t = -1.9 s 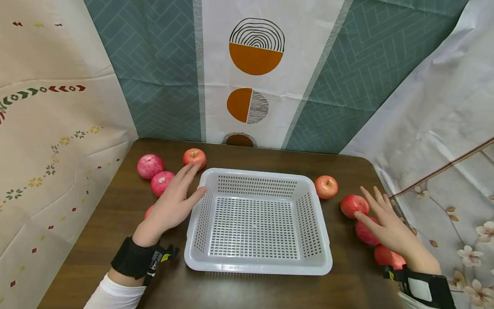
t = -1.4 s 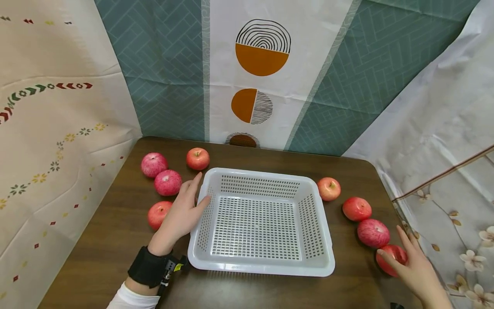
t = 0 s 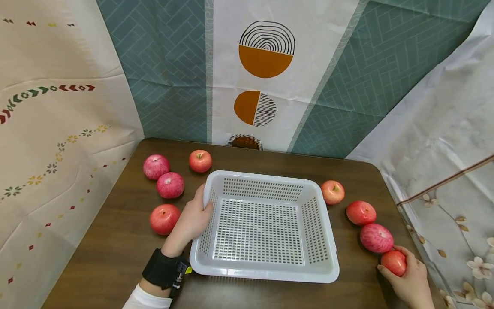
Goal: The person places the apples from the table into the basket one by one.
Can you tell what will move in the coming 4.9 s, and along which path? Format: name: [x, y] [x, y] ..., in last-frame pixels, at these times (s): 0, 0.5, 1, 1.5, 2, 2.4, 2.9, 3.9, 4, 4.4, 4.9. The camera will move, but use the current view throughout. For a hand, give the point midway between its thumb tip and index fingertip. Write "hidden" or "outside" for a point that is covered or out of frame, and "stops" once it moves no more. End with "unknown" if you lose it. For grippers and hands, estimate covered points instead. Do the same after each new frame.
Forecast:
red apple: [394, 263] [394, 263] [394, 264] [395, 268] [400, 264] [388, 248] [354, 222] [310, 207] [308, 206] [297, 205] [293, 208]
right hand: [387, 256] [388, 258] [389, 258] [390, 261] [394, 255] [379, 240] [343, 220] [301, 210] [298, 210] [289, 210] [286, 212]

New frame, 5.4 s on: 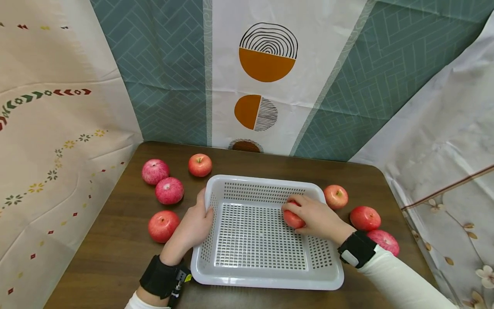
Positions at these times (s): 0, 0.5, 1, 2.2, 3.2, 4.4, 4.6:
right hand: [287, 222] [286, 223] [285, 223] [283, 223] [284, 216] [372, 235] [377, 242]

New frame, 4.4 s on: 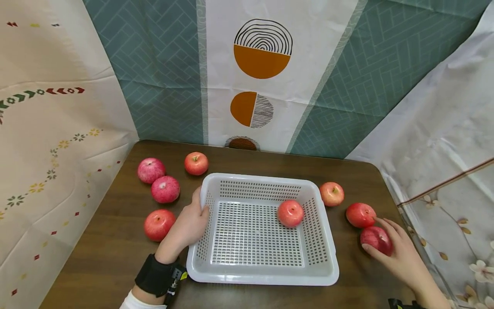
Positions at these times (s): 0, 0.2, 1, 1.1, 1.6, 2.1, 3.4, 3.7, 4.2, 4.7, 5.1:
dark pink streaked apple: [376, 240] [376, 240] [374, 242] [374, 242] [374, 242] [376, 245] [379, 248] [381, 249] [382, 249] [374, 237] [354, 228]
right hand: [367, 231] [372, 238] [371, 239] [371, 239] [371, 237] [372, 240] [375, 242] [376, 242] [377, 244] [366, 228] [343, 224]

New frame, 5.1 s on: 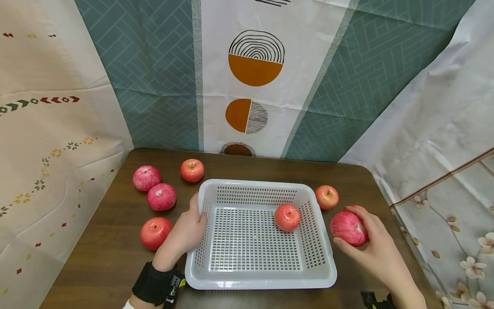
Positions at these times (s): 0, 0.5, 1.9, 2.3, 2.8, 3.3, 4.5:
dark pink streaked apple: [349, 228] [316, 235] [292, 252] [293, 253] [294, 254] stops
right hand: [339, 225] [305, 237] [284, 258] [285, 257] [284, 256] [283, 256] [313, 217]

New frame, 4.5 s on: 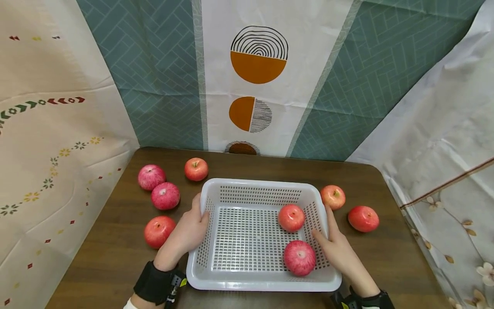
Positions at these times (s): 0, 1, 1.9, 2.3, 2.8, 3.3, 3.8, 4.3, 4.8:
red apple: [160, 232] [160, 232] [160, 232] [164, 231] [165, 232] [166, 231] [166, 231] [165, 228] [171, 219]
left hand: [204, 203] [201, 199] [161, 215] [170, 224] [174, 228] [173, 229] [172, 229] [172, 225] [178, 215]

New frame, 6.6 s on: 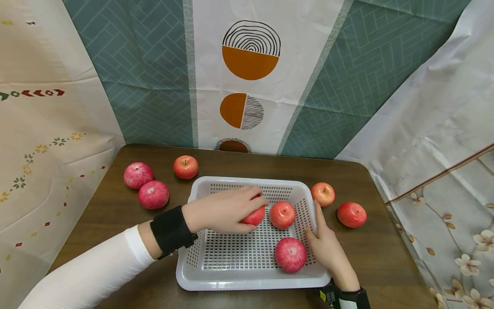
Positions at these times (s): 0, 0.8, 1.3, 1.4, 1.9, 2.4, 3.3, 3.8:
red apple: [253, 212] [269, 237] [271, 240] [272, 240] [271, 240] [271, 239] [268, 236] [264, 234]
left hand: [259, 218] [273, 244] [274, 245] [274, 246] [276, 246] [277, 246] [275, 236] [257, 219]

